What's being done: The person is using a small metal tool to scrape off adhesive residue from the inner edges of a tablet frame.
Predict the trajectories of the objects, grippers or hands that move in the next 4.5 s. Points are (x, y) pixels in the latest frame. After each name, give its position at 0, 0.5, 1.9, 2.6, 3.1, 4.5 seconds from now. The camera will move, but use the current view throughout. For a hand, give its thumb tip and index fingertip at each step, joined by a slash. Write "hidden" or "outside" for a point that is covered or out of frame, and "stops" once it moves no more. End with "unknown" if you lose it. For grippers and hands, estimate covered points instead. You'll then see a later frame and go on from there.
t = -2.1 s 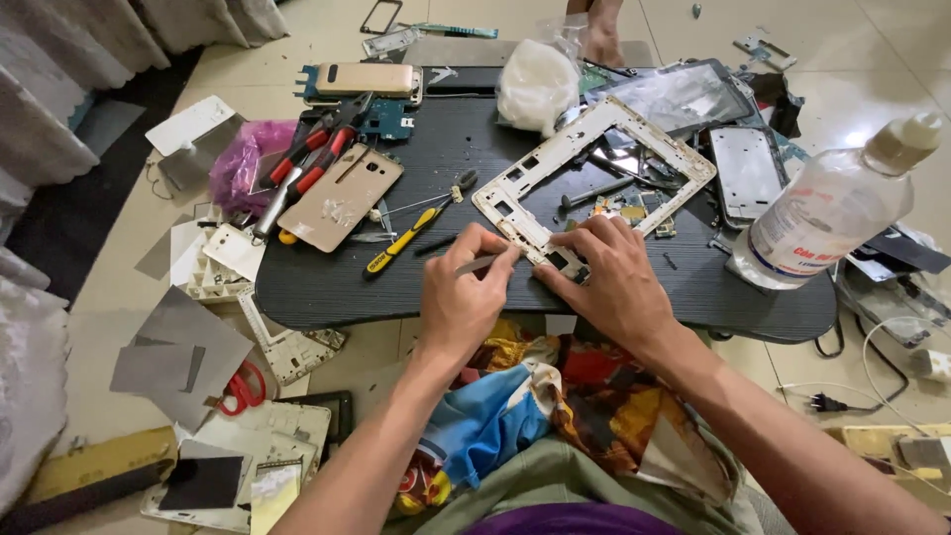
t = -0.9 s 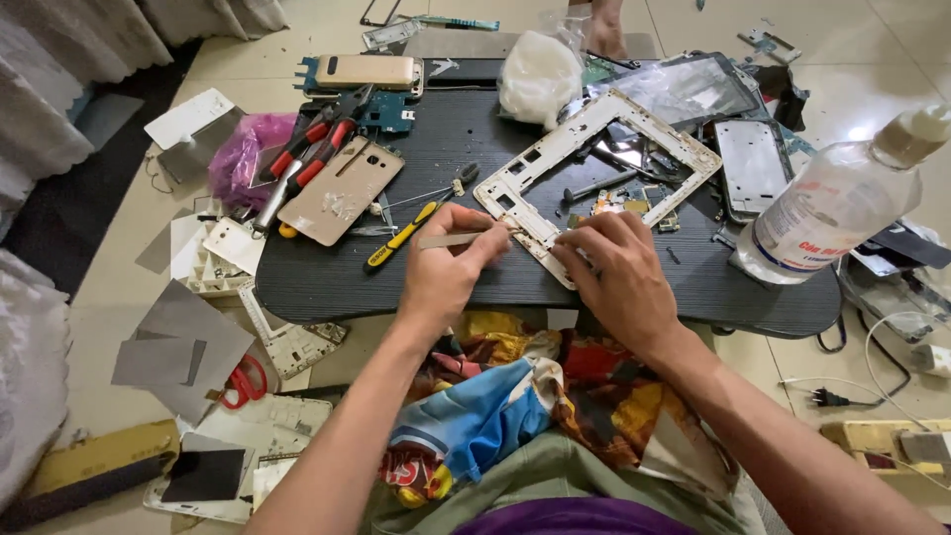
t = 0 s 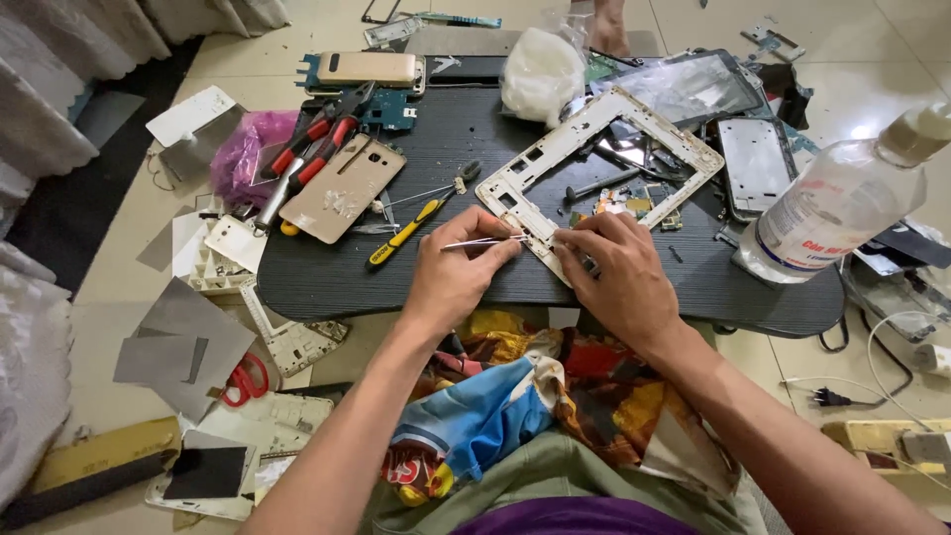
metal tweezers: (480, 241) (470, 239) (467, 239) (459, 236) (489, 245) (487, 245)
left hand: (523, 250)/(514, 240) (518, 239)/(509, 237) (512, 230)/(505, 233) (518, 229)/(506, 230) (552, 248)/(537, 239) (547, 246)/(531, 241)
right hand: (560, 244)/(554, 231) (559, 245)/(555, 234) (559, 244)/(556, 232) (560, 242)/(559, 227) (551, 258)/(567, 251) (552, 257)/(559, 250)

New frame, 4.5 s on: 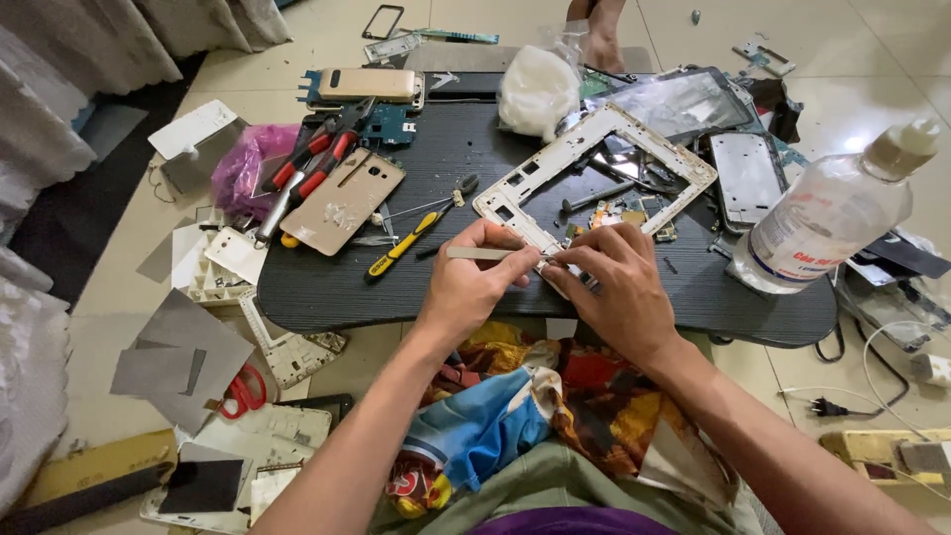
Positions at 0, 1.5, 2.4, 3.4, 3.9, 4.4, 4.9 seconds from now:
metal tweezers: (484, 254) (484, 263) (470, 258) (465, 251) (479, 253) stops
left hand: (544, 256)/(528, 250) (509, 242)/(504, 247) (503, 239)/(498, 245) (515, 242)/(500, 248) (539, 258)/(524, 253) (536, 259)/(522, 258) (508, 239)/(508, 239)
right hand: (548, 266)/(555, 259) (541, 270)/(548, 239) (541, 268)/(548, 237) (541, 268)/(552, 229) (551, 264)/(557, 259) (543, 272)/(555, 269) (541, 268)/(552, 238)

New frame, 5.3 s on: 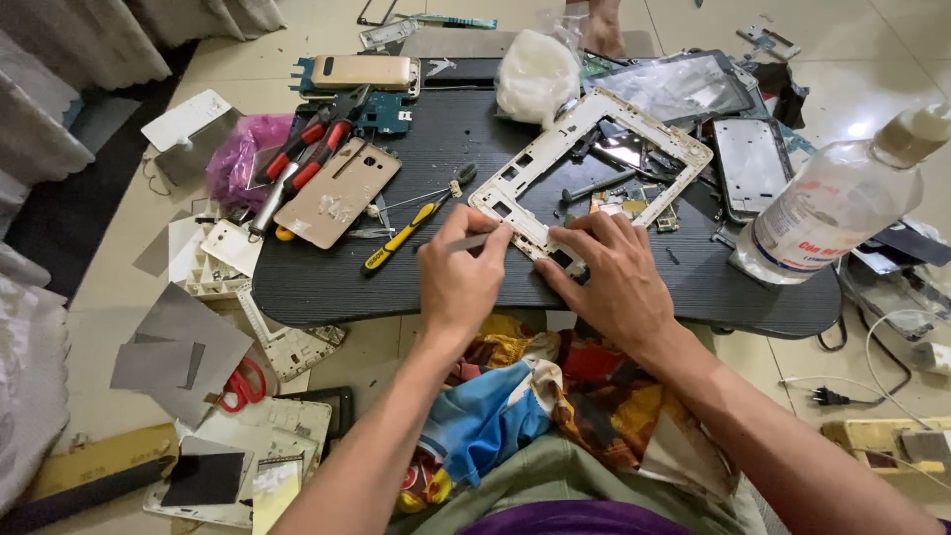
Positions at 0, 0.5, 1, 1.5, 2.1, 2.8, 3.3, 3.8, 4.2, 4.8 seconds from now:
left hand: (507, 225)/(503, 232) (509, 232)/(500, 235) (508, 227)/(506, 233) (544, 246)/(531, 240) (544, 252)/(531, 246) (514, 233)/(503, 234) (512, 231)/(502, 235) (513, 235)/(506, 239) (517, 237)/(511, 242) (487, 224)/(483, 224)
right hand: (541, 260)/(551, 230) (540, 260)/(551, 231) (543, 260)/(553, 234) (551, 254)/(558, 253) (550, 260)/(563, 260) (543, 260)/(555, 236) (540, 260)/(553, 237) (542, 260)/(553, 236) (543, 258)/(556, 237) (545, 259)/(559, 230)

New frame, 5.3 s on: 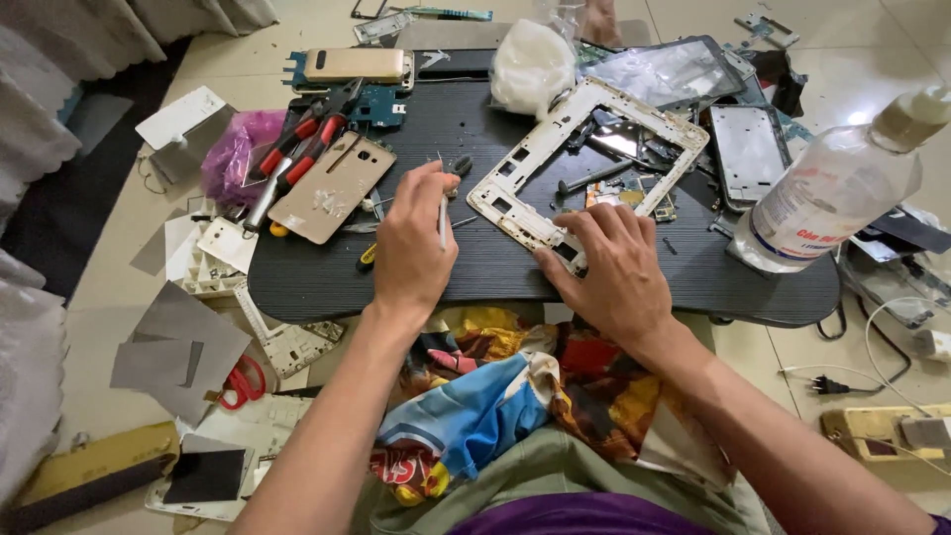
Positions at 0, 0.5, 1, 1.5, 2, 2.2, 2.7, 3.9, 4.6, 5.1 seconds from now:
left hand: (434, 200)/(457, 184) (430, 213)/(463, 189) (431, 219)/(456, 192) (448, 215)/(458, 197) stops
right hand: (540, 248)/(556, 217) (541, 245)/(558, 217) (543, 244)/(560, 220) (583, 217)/(608, 209) (572, 222)/(599, 211) (571, 223)/(598, 212) (576, 212)/(610, 201) (568, 218)/(595, 223) (567, 219)/(591, 249) (566, 216)/(595, 247)

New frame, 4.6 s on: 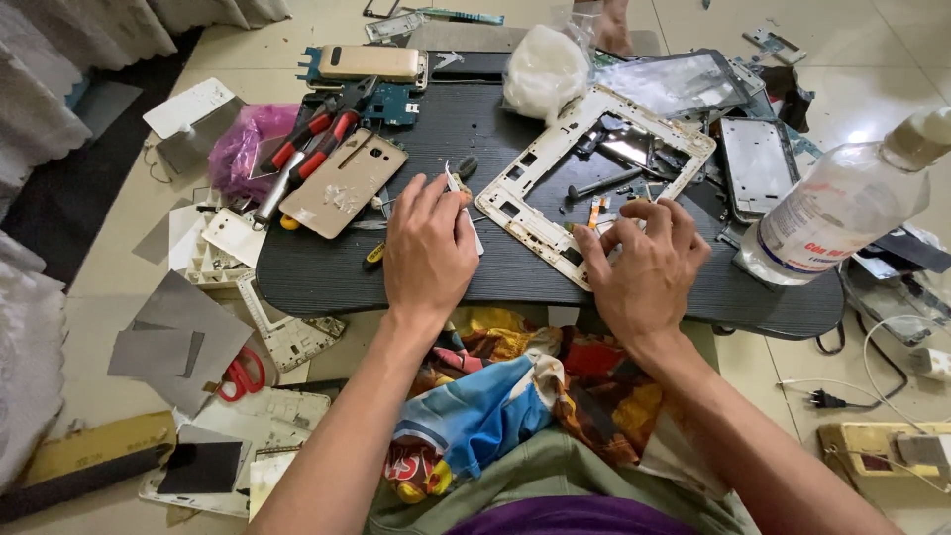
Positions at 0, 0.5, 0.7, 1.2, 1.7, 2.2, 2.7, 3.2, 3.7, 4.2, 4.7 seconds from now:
white tablet frame: (594, 184) (603, 164) (602, 162) (557, 140) (542, 154) (542, 154) (542, 154) (542, 154) (542, 156) (597, 152) (618, 159)
small dark sandpaper scrap: hidden hidden hidden hidden hidden hidden (673, 227) (576, 228) (495, 219) (509, 222) (514, 211)
left hand: (462, 213)/(465, 202) (462, 212)/(465, 202) (460, 214)/(465, 201) (464, 224)/(468, 194) (462, 215)/(468, 201) (464, 213)/(468, 204) (460, 211)/(470, 202) (590, 241)/(580, 231) (495, 232)/(497, 221) (511, 238)/(519, 227) (524, 225)/(528, 231)
right hand: (578, 224)/(601, 254) (578, 220)/(606, 252) (577, 223)/(607, 252) (568, 205)/(591, 215) (609, 199)/(634, 182) (636, 221)/(649, 220) (659, 212)/(658, 220) (595, 225)/(588, 219) (609, 190)/(624, 187) (636, 188)/(620, 204) (647, 196)/(637, 195)

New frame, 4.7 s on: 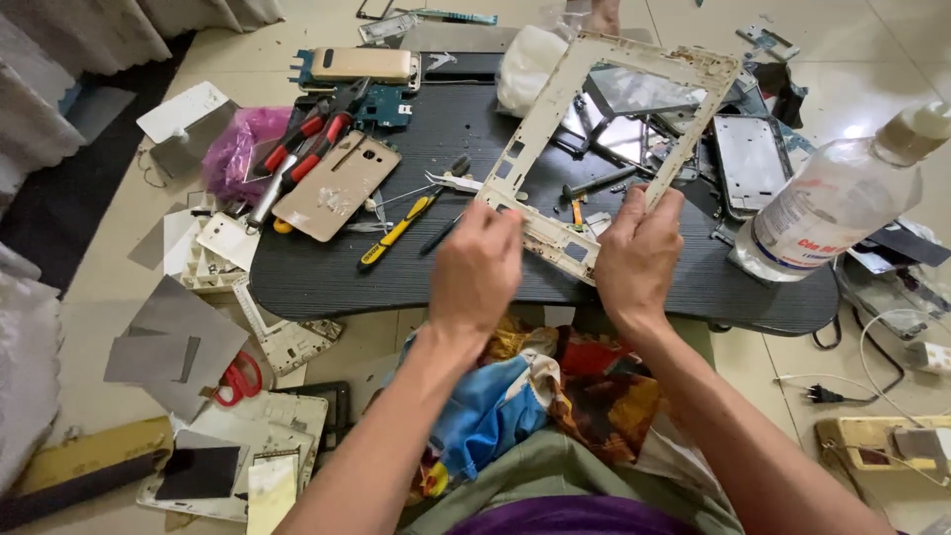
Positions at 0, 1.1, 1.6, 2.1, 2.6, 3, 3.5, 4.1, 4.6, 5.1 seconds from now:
left hand: (514, 224)/(519, 229) (516, 229)/(519, 233) (534, 247)/(545, 251) (518, 233)/(528, 240) (545, 241)/(550, 243) (539, 231)/(545, 234) (531, 220)/(533, 228) (512, 238)/(526, 236) (501, 235)/(507, 231) (525, 244)/(527, 240)

